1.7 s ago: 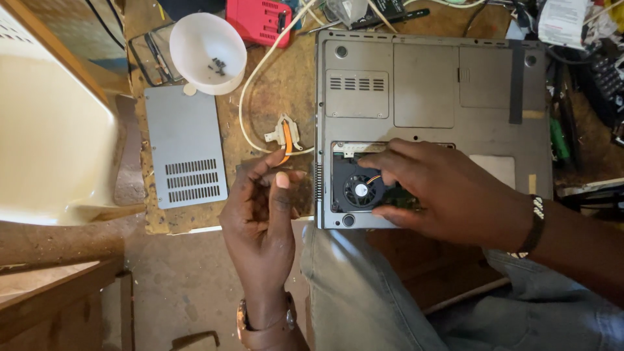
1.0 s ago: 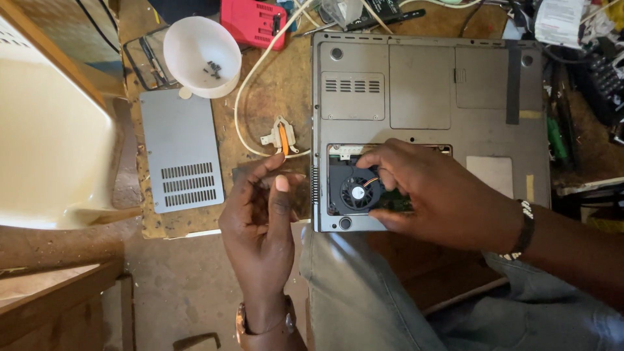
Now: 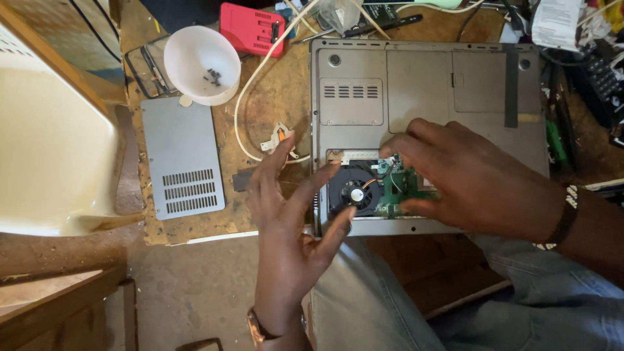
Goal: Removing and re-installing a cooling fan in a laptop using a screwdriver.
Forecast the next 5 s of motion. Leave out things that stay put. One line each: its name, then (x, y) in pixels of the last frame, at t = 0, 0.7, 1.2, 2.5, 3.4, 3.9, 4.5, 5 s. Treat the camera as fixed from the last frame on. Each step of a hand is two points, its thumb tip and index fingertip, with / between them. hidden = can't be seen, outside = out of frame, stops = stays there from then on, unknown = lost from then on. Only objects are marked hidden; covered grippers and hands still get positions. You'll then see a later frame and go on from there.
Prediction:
black laptop cooling fan: (355, 192) (358, 190) (357, 188) (372, 170) (346, 196) (348, 183) (370, 178) (380, 167)
left hand: (354, 206)/(337, 168) (381, 207)/(353, 165) (283, 194)/(272, 163) (318, 200)/(300, 151) (326, 212)/(314, 179) (341, 214)/(314, 162) (331, 224)/(331, 163) (266, 207)/(264, 178)
right hand: (405, 218)/(383, 159) (400, 213)/(377, 160) (375, 220)/(362, 161) (404, 199)/(387, 136) (392, 216)/(372, 138) (375, 236)/(361, 145) (374, 221)/(359, 136) (393, 199)/(362, 126)

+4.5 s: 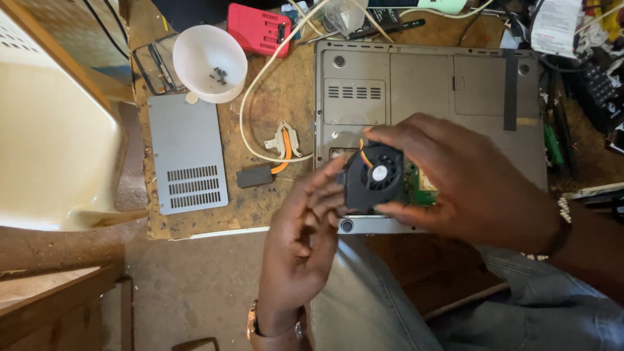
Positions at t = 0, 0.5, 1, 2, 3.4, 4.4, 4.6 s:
black laptop cooling fan: (375, 175) (385, 165) (382, 171) (353, 194) (356, 196) (368, 187) (367, 186)
left hand: (337, 219)/(339, 159) (274, 201)/(274, 172) (340, 200)/(332, 170) (325, 198)/(323, 162) (334, 205)/(356, 203) (283, 193)/(302, 177) (284, 194)/(297, 174)
right hand: (379, 218)/(365, 135) (397, 197)/(369, 125) (399, 204)/(367, 130) (388, 227)/(355, 154) (414, 196)/(366, 145) (387, 216)/(363, 153) (388, 213)/(363, 153)

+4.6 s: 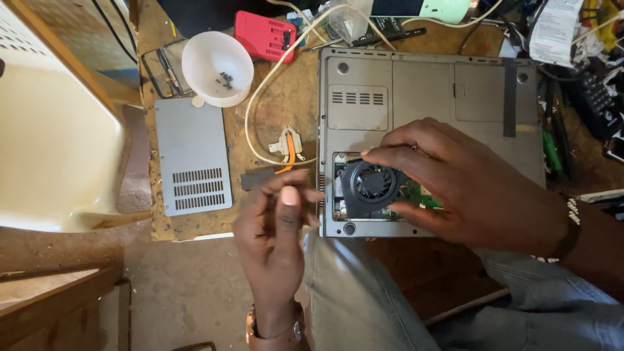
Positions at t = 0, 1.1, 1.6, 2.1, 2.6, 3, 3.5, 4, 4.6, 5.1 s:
black laptop cooling fan: (371, 188) (357, 193) (366, 190) (375, 184) (377, 182) (375, 177) (359, 200) (324, 189) (356, 200) (372, 194)
left hand: (290, 194)/(302, 176) (348, 206)/(331, 174) (361, 217)/(332, 167) (286, 196)/(289, 156) (302, 197)/(306, 169) (316, 198)/(320, 163) (339, 199)/(330, 167) (294, 191)/(289, 171) (340, 193)/(324, 164) (315, 190)/(304, 161)
right hand: (391, 215)/(367, 155) (384, 219)/(371, 162) (382, 249)/(372, 155) (391, 217)/(370, 147) (401, 202)/(369, 160) (399, 199)/(376, 162) (374, 252)/(370, 174) (404, 217)/(377, 108) (374, 243)/(355, 162) (385, 234)/(380, 168)

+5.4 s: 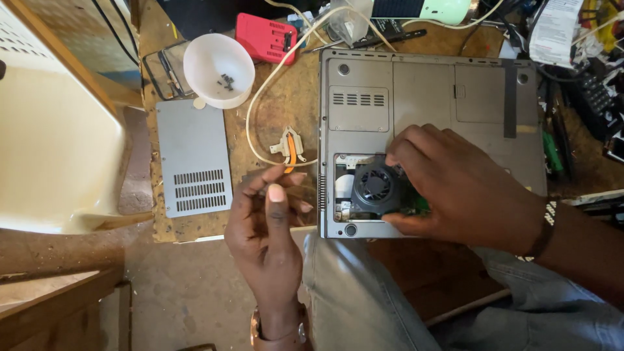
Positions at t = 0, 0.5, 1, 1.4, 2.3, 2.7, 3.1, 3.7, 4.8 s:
black laptop cooling fan: (376, 187) (362, 193) stops
left hand: (273, 191)/(278, 171) (278, 189)/(284, 171) (279, 188)/(287, 172) (285, 188)/(289, 172) (361, 195)/(352, 169) (363, 194)/(350, 169) (363, 195)/(351, 170) (358, 196)/(352, 160) (324, 187)/(316, 158)
right hand: (386, 224)/(390, 168) (370, 231)/(376, 172) (367, 236)/(365, 170) (384, 232)/(361, 165) (394, 209)/(405, 169) (391, 208)/(400, 165) (390, 206)/(390, 155) (386, 205)/(392, 192) (376, 205)/(408, 189)

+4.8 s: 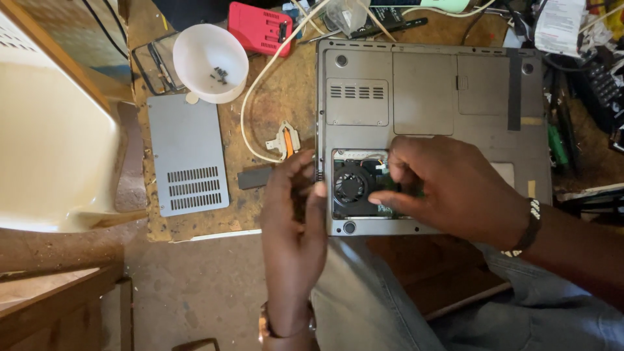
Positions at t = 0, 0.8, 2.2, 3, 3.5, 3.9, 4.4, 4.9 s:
left hand: (317, 185)/(309, 155) (349, 193)/(313, 148) (354, 190)/(324, 149) stops
right hand: (372, 203)/(405, 185) (407, 142)/(416, 129) (380, 170)/(376, 166) (380, 161)/(377, 161) (388, 167)/(382, 165) (399, 150)/(391, 155) (386, 163)/(378, 166) (383, 171)/(381, 167)

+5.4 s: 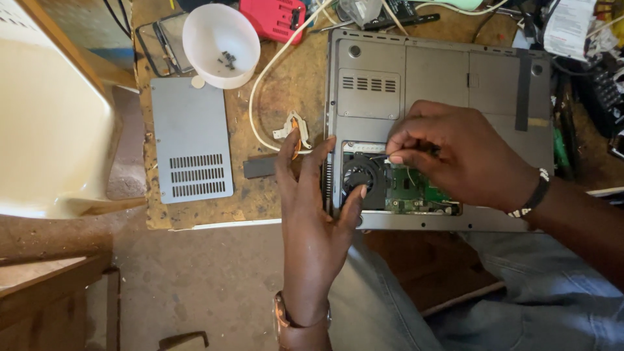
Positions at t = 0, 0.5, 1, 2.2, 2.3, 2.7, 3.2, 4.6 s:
black laptop cooling fan: (363, 182) (363, 182) (363, 181) (358, 182) (358, 183) (357, 183) (361, 183) (375, 184)
left hand: (361, 183)/(333, 142) (362, 182)/(334, 141) (361, 183)/(334, 145) (358, 185)/(329, 142) (358, 184)/(328, 143) (356, 184)/(329, 143) (360, 184)/(332, 145) (370, 193)/(342, 145)
right hand: (390, 159)/(391, 159) (399, 162)/(393, 159) (390, 168)/(391, 165) (392, 167)/(394, 156) (390, 167)/(391, 156) (392, 172)/(391, 161) (401, 169)/(397, 166) (568, 126)/(594, 133)

